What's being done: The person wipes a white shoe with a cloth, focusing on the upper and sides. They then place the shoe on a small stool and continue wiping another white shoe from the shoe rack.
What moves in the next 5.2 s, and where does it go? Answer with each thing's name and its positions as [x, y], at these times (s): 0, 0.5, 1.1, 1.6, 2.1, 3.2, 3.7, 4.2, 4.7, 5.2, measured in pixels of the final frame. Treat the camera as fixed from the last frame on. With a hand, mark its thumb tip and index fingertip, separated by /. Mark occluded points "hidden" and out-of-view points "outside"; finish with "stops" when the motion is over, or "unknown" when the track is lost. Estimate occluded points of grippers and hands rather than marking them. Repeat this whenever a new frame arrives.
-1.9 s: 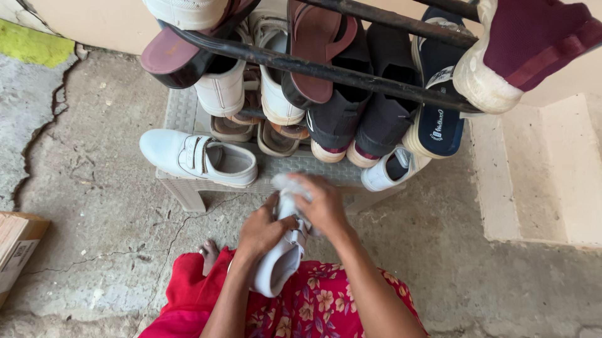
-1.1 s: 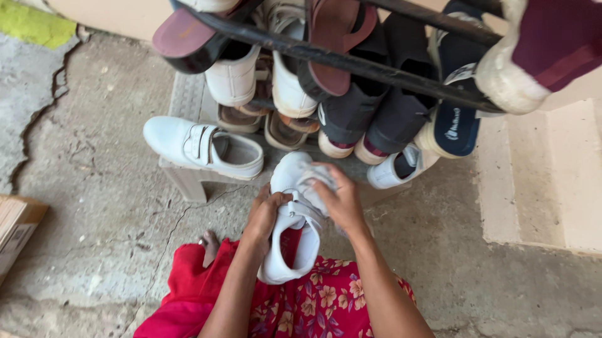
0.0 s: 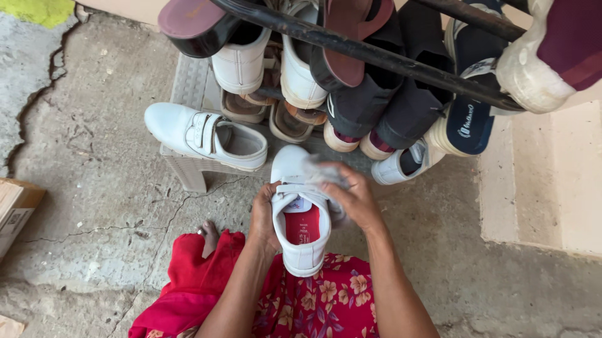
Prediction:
light grey cloth: [325, 183] [341, 193] [325, 207] [328, 186] [335, 184] [326, 174] [327, 171] [329, 170] [331, 182] [332, 182]
left hand: [279, 185]/[294, 187] [278, 191]/[284, 191] [293, 184]/[284, 171] [293, 183]/[284, 169] [292, 184]/[278, 169] [291, 185]/[279, 170] [289, 186]/[275, 174] [288, 180]/[276, 171] [289, 184]/[273, 174] [289, 186]/[277, 172]
right hand: [325, 188]/[321, 173] [335, 179]/[333, 167] [320, 192]/[319, 173] [325, 181]/[322, 165] [332, 175]/[328, 159] [331, 176]/[329, 157] [329, 174]/[328, 156] [330, 170]/[331, 152] [327, 174]/[326, 158] [336, 172]/[328, 151]

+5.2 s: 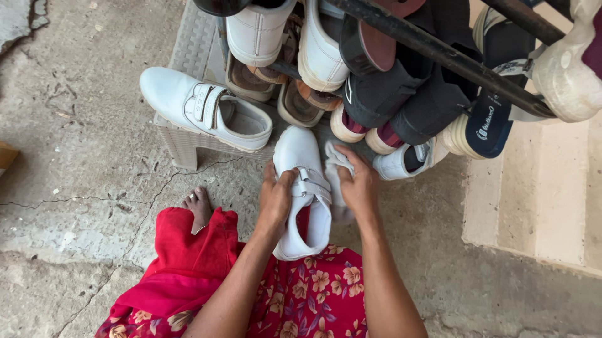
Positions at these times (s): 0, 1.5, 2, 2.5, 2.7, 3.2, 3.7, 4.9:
white velcro shoe with red insole: [303, 193] [306, 196] [306, 193] [302, 190] [303, 187] [301, 189] [317, 215] [306, 227]
light grey cloth: [337, 175] [338, 168] [342, 177] [347, 205] [338, 232] [303, 239] [348, 302] [345, 183]
left hand: [293, 173]/[280, 157] [297, 170]/[286, 161] [290, 165]/[277, 159] [280, 161]/[292, 167] [282, 159]/[287, 163] [292, 165]/[284, 162] [285, 177]/[299, 179] [307, 218]/[273, 176]
right hand: [342, 165]/[337, 142] [338, 169]/[336, 147] [341, 170]/[340, 155] [348, 192]/[339, 177] [349, 235]/[330, 224] [292, 248]/[301, 190] [342, 286]/[354, 232] [328, 234]/[329, 200]

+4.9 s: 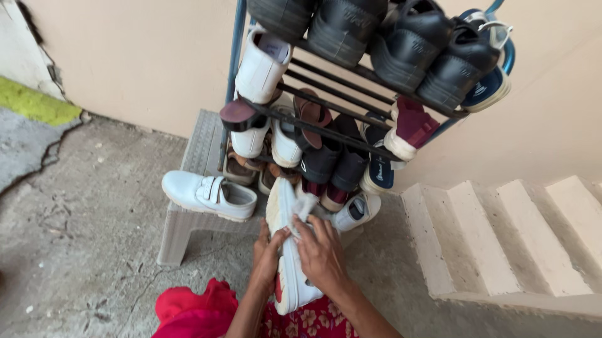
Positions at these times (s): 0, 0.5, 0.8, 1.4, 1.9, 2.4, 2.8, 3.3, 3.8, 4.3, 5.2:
white velcro shoe with red insole: [289, 246] [305, 256] [296, 249] [291, 242] [285, 237] [275, 240] [287, 230] [300, 227] [301, 234] [305, 251] [288, 250]
light grey cloth: [304, 207] [303, 204] [319, 230] [305, 232] [310, 257] [307, 245] [317, 261] [337, 239] [323, 224] [320, 220] [293, 220]
left hand: [288, 232]/[263, 223] [297, 243]/[276, 234] [295, 234]/[272, 232] [289, 227]/[263, 228] [272, 223]/[272, 224] [253, 222]/[275, 213] [267, 211]/[294, 215] [299, 231]/[293, 217] [286, 223]/[296, 229] [305, 235]/[300, 237] [277, 222]/[291, 238]
right hand: [301, 239]/[297, 217] [303, 205]/[302, 195] [314, 253]/[310, 235] [305, 248]/[302, 232] [310, 262]/[308, 242] [312, 250]/[313, 232] [322, 251]/[317, 239] [342, 237]/[344, 222] [324, 231]/[320, 219] [316, 218]/[315, 206] [296, 226]/[291, 217]

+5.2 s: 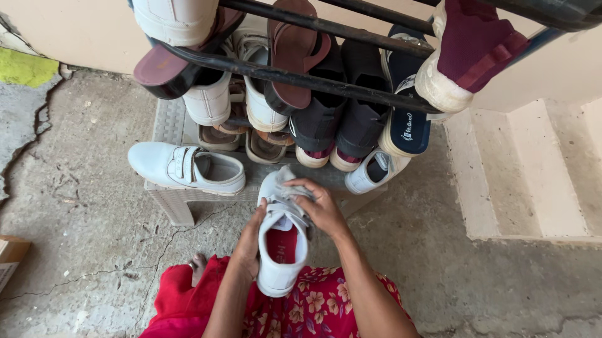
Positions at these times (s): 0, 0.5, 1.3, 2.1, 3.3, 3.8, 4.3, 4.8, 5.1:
light grey cloth: [290, 191] [306, 186] [293, 190] [310, 193] [281, 188] [282, 190] [292, 199] [300, 194] [300, 188]
left hand: [263, 201]/[287, 215] [293, 224]/[253, 202] [287, 245]/[261, 197] [282, 244]/[262, 198] [281, 241]/[259, 200] [288, 243]/[264, 197] [277, 223]/[256, 202] [275, 228]/[255, 202] [277, 222]/[256, 201]
right hand: [294, 198]/[287, 187] [304, 190]/[306, 179] [291, 193]/[286, 183] [310, 182]/[310, 169] [284, 202]/[281, 189] [280, 201]/[279, 190] [289, 200]/[288, 190] [297, 200]/[296, 193] [295, 193]/[297, 182]

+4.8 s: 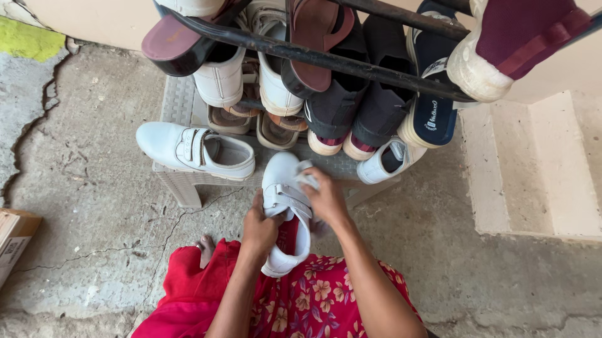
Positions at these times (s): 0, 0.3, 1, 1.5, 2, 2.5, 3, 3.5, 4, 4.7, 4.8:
light grey cloth: [308, 183] [309, 177] [318, 198] [315, 188] [322, 189] [315, 189] [303, 197] [307, 188] [321, 204] [327, 211] [323, 182]
left hand: [282, 217]/[261, 189] [285, 212]/[263, 189] [283, 213]/[262, 185] [284, 213]/[263, 186] [286, 209]/[275, 190] [286, 212]/[270, 190] [285, 214]/[261, 187] stops
right hand: [305, 189]/[304, 182] [304, 182]/[306, 171] [310, 179]/[314, 165] [311, 176]/[313, 166] [318, 173]/[318, 161] [307, 186]/[304, 175] [299, 198]/[296, 187] [303, 188]/[303, 178] [311, 191]/[315, 181] [319, 191]/[323, 180] [325, 173]/[328, 160]

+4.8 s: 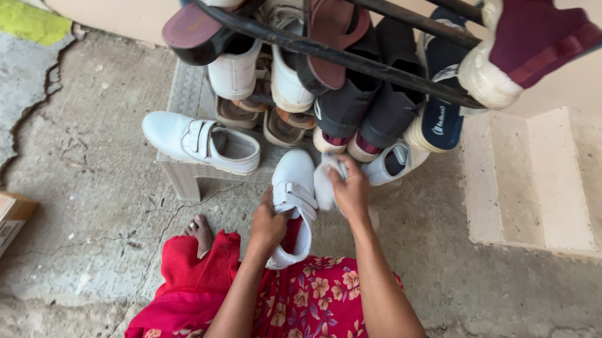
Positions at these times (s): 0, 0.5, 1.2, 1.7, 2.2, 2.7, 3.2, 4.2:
light grey cloth: [327, 181] [320, 182] [321, 197] [315, 188] [320, 179] [324, 193] [323, 198] [325, 234]
left hand: [285, 212]/[270, 187] [276, 220]/[271, 181] [285, 211]/[273, 189] [285, 209]/[276, 191] [284, 212]/[273, 192] [285, 209]/[275, 189] [284, 211]/[275, 189] [268, 201]/[279, 199]
right hand: [330, 173]/[333, 160] [321, 173]/[319, 156] [309, 188]/[310, 178] [310, 184]/[313, 174] [318, 172]/[322, 161] [317, 177]/[321, 163] [318, 185]/[317, 178] [312, 231]/[314, 224]

